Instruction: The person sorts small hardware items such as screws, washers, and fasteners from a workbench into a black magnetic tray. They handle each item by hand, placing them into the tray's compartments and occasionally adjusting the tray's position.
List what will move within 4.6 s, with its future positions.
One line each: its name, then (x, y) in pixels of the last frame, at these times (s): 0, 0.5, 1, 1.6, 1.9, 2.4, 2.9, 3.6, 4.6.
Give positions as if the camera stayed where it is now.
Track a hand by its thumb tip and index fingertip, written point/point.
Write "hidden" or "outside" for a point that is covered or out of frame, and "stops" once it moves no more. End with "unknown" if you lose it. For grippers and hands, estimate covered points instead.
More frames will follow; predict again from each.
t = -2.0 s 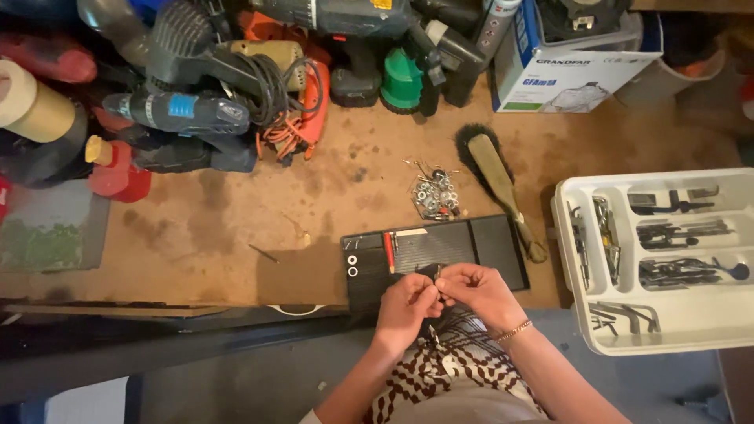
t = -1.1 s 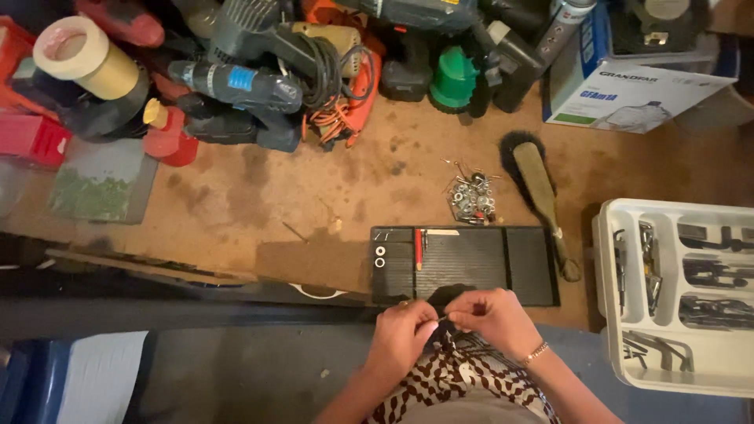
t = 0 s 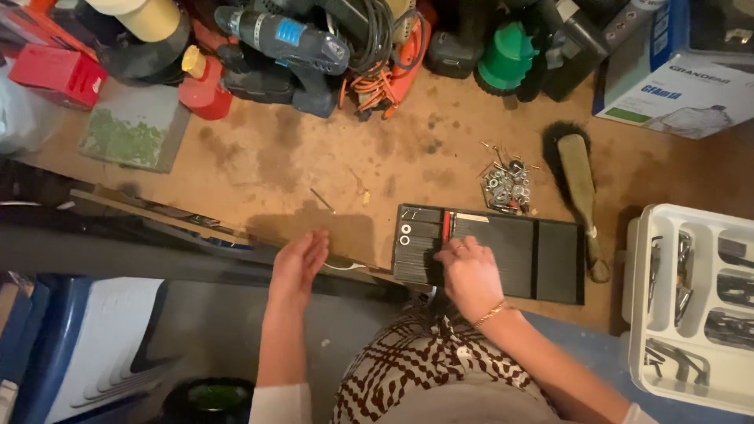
long dark nail: (323, 200) (323, 200) (328, 196) (330, 205) (330, 205) (330, 205) (339, 210) hidden (483, 233)
left hand: (311, 232)/(319, 234) (325, 208)/(319, 220) (326, 201)/(318, 209) (305, 178)/(311, 171) (380, 234)/(376, 232) (339, 222)/(338, 227) (336, 219)/(329, 222) (454, 253)/(455, 254) (397, 245)/(400, 240)
right hand: (449, 271)/(443, 263) (492, 267)/(483, 264) (558, 224)/(520, 221) (533, 248)/(514, 254) (525, 249)/(513, 254) (533, 267)/(523, 268) (590, 246)/(538, 235) (523, 266)/(505, 264) (494, 244)/(496, 241)

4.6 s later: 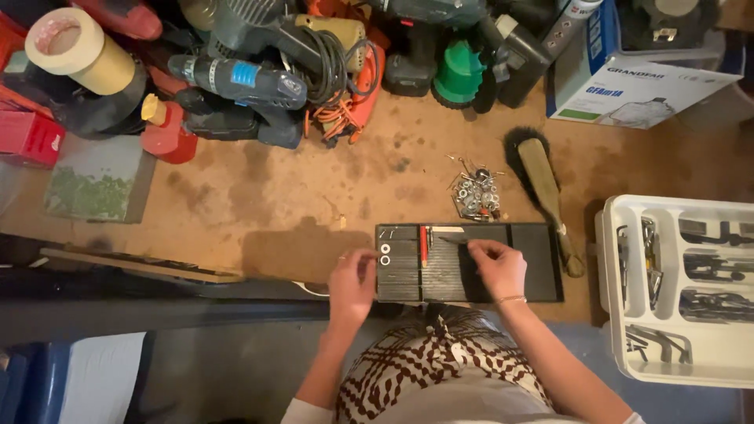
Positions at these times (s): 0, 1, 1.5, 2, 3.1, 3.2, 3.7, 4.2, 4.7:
long dark nail: (455, 241) (433, 247) (426, 251) (426, 251) hidden hidden hidden hidden hidden
small tan piece: (342, 220) (342, 220) (340, 217) (338, 213) (494, 268) (556, 266) hidden hidden hidden
left hand: (373, 263)/(376, 257) (376, 266)/(379, 262) (340, 224)/(331, 222) (333, 219)/(332, 218) (473, 272)/(473, 263) (491, 285)/(487, 273) (432, 264)/(434, 256) (373, 269)/(374, 262) (403, 268)/(408, 262)
right hand: (469, 249)/(471, 246) (440, 253)/(440, 247) (512, 275)/(502, 269) (509, 276)/(497, 267) (504, 265)/(505, 266) (556, 266)/(557, 261) (632, 277)/(632, 274) (464, 235)/(472, 233) (453, 220)/(465, 217)

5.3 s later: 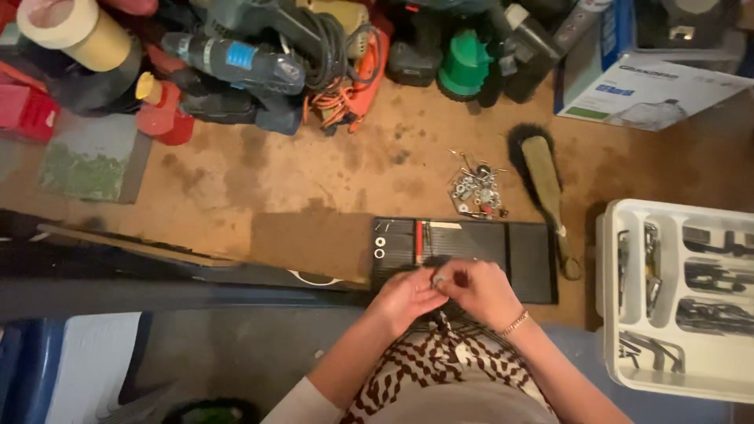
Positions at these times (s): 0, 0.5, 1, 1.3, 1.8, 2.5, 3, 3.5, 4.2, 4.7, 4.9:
wide silver washer: (437, 281) (381, 292) (383, 271) (384, 268) (365, 268) (374, 263) (369, 264) (386, 248) (395, 243) stops
small silver washer: hidden (401, 251) (391, 244) (385, 240) (378, 239) (395, 248) (393, 238) (393, 238) hidden hidden hidden
left hand: (429, 269)/(440, 272) (385, 291)/(390, 281) (382, 268)/(387, 259) (386, 267)/(383, 254) (364, 272)/(361, 260) (378, 261)/(370, 254) (372, 265)/(362, 258) (390, 257)/(384, 246) (342, 237)/(336, 214) (350, 297)/(345, 267) (337, 331)/(338, 308)
right hand: (439, 285)/(439, 279) (404, 255)/(409, 257) (411, 253)/(409, 254) (407, 245)/(407, 244) (396, 254)/(392, 246) (400, 250)/(399, 249) (404, 238)/(408, 239) (406, 249)/(406, 246) (452, 226)/(458, 225) (487, 245)/(491, 246) (508, 229)/(513, 229)

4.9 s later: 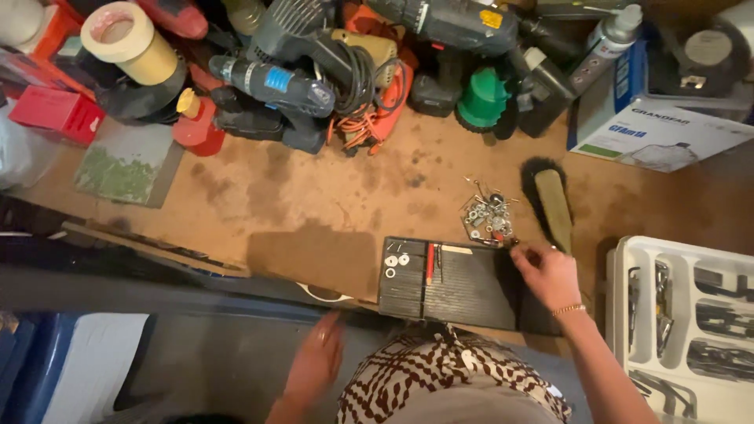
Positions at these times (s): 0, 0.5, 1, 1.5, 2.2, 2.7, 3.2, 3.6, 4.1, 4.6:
short silver screw: hidden hidden hidden (492, 215) (423, 281) hidden hidden hidden hidden hidden
flat silver washer: hidden hidden hidden (472, 231) (472, 231) (472, 231) (472, 231) (452, 245) (424, 264) (405, 261)
left hand: (340, 344)/(342, 320) (337, 300)/(344, 287) (370, 291)/(380, 276) (405, 269)/(414, 257) (392, 294)/(392, 290) (394, 260)/(393, 263) (393, 272)/(384, 272) (394, 277)/(389, 276) (409, 268)/(409, 262) (375, 278)/(378, 275)
right hand: (515, 253)/(519, 253) (491, 237)/(490, 232) (496, 235)/(500, 234) (493, 219)/(496, 220) (425, 282)/(427, 283) (428, 258)/(437, 256) (486, 238)/(495, 237) (474, 234)/(482, 233) (427, 262)/(428, 262) (465, 239)/(462, 236)

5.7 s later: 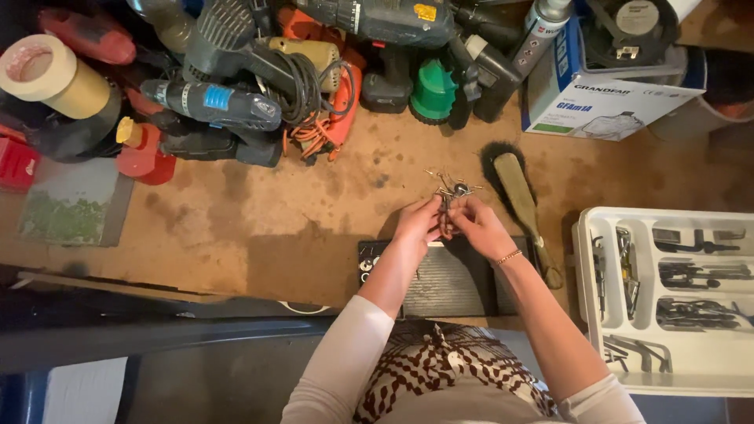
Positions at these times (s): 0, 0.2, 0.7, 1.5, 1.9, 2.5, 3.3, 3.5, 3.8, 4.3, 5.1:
dark metal bolt: hidden hidden hidden (474, 191) (488, 186) (435, 232) (366, 293) (370, 295) (375, 297) (384, 301) (384, 301)
small red plastic piece: hidden (441, 234) hidden hidden hidden hidden (333, 267) (336, 268) (340, 268) (348, 268) hidden
left hand: (442, 193)/(442, 196) (439, 193)/(446, 198) (434, 189)/(441, 194) (450, 196)/(457, 208) (422, 208)/(424, 212) (276, 267)/(280, 275) (326, 271)/(336, 261) (315, 270)/(325, 261) (319, 275)/(329, 264) (340, 275)/(346, 260) (343, 258)/(381, 251)
right hand: (448, 213)/(447, 210) (448, 206)/(445, 204) (443, 216)/(445, 206) (470, 193)/(472, 192) (480, 192)/(486, 188) (374, 295)/(371, 281) (371, 293)/(372, 286) (365, 296)/(368, 287) (359, 298)/(361, 290) (376, 284)/(379, 282) (411, 214)/(411, 209)

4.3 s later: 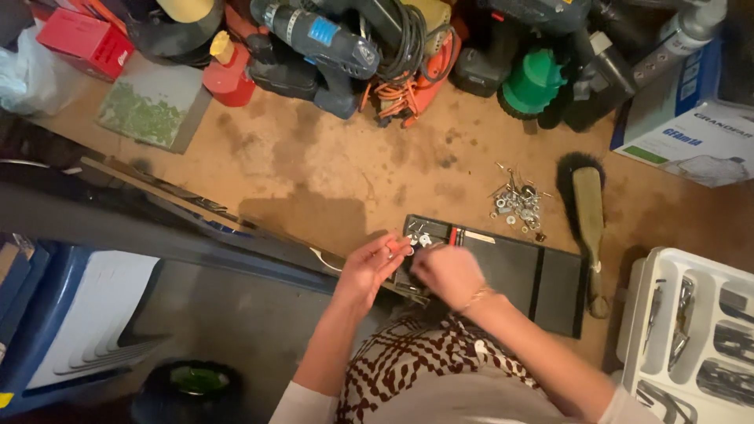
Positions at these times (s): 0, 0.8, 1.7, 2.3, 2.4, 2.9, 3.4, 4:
small red plastic piece: (392, 245) hidden (464, 200) stops
round silver washer: hidden (423, 253) (419, 286) (426, 262) (428, 258) (433, 241) stops
small silver nut: hidden (416, 258) (415, 272) (414, 281) (407, 275) (398, 251) (412, 247) (413, 252)
left hand: (389, 250)/(396, 236) (397, 233)/(434, 237) (413, 247)/(440, 272) (401, 256)/(423, 265) (402, 260)/(416, 257) (399, 252)/(402, 240) (415, 255)/(420, 244) (409, 258)/(398, 240)
right hand: (418, 267)/(421, 267) (469, 208)/(470, 203) (426, 288)/(426, 278) (431, 260)/(435, 255) (431, 246)/(435, 241) (482, 264)/(483, 259) (500, 279)/(501, 274) (500, 283)/(500, 277)

